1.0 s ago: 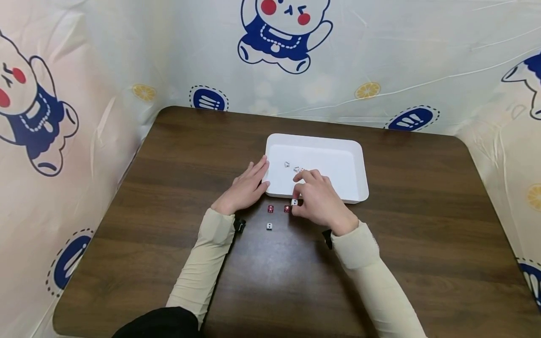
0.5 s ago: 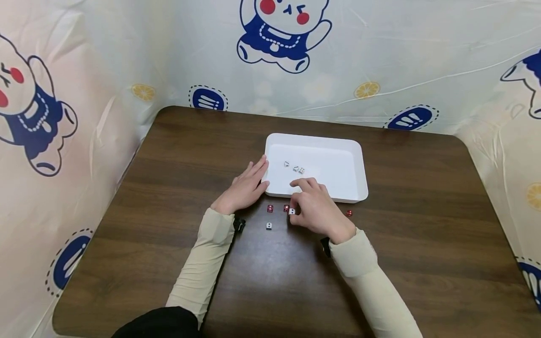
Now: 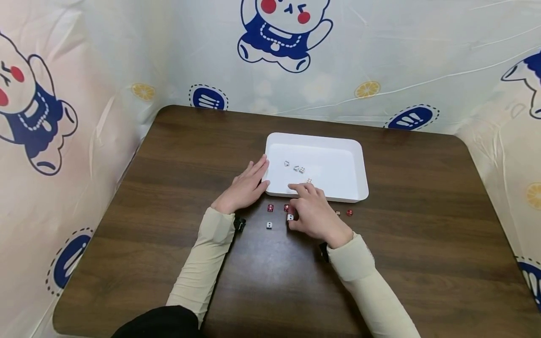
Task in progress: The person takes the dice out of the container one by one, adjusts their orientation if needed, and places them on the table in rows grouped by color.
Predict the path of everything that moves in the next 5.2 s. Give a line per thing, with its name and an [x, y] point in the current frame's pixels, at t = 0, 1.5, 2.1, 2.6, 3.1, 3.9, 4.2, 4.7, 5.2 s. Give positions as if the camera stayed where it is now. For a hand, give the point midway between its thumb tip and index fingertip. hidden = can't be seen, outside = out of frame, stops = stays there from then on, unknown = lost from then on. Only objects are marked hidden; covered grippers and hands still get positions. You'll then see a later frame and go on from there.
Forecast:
right hand: [285, 222] [282, 229] [282, 229] [281, 229] [281, 229] [277, 225] [276, 217] [281, 197] [285, 180]

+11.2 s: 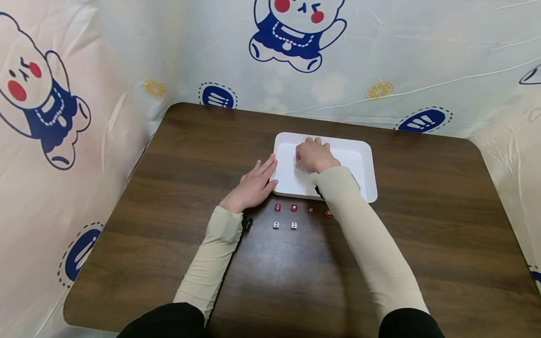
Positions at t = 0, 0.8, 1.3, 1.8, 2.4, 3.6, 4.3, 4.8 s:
white die: [298, 162] [300, 162] [301, 163] [302, 164] [304, 168] [313, 179] [317, 191] [318, 199]
right hand: [291, 163] [293, 165] [294, 164] [295, 165] [297, 169] [308, 180] [311, 192] [312, 200]

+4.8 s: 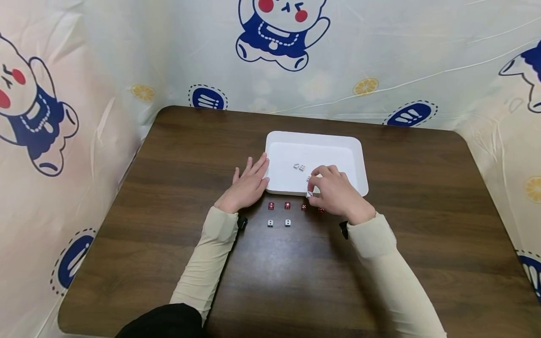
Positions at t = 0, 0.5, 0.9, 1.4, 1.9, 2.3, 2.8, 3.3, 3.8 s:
white die: [309, 195] [308, 204] [306, 211] [306, 217] [305, 220] stops
right hand: [303, 197] [302, 206] [301, 214] [299, 219] [300, 223] stops

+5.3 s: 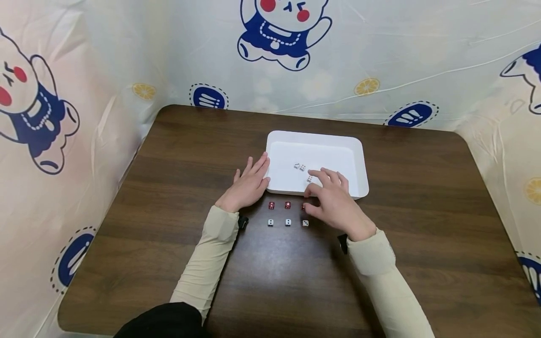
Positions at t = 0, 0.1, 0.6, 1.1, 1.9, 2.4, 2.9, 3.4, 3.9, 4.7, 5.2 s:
right hand: [300, 203] [300, 197] [300, 173] [298, 166] [292, 166] stops

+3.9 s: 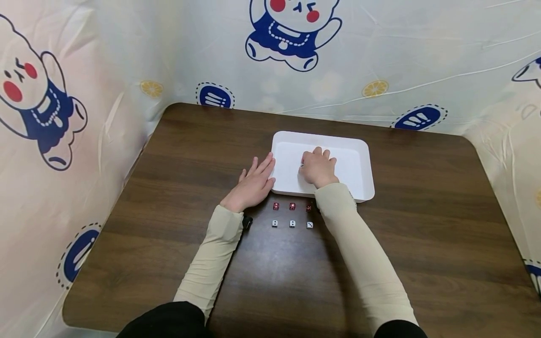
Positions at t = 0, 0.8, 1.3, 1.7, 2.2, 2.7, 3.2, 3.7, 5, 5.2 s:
white die: [303, 166] [303, 166] [304, 166] [305, 164] [306, 163] [307, 162] [309, 163] [312, 166] [327, 186] [329, 191]
right hand: [295, 168] [296, 167] [297, 165] [298, 164] [299, 163] [299, 162] [300, 164] [303, 167] [320, 189] [322, 193]

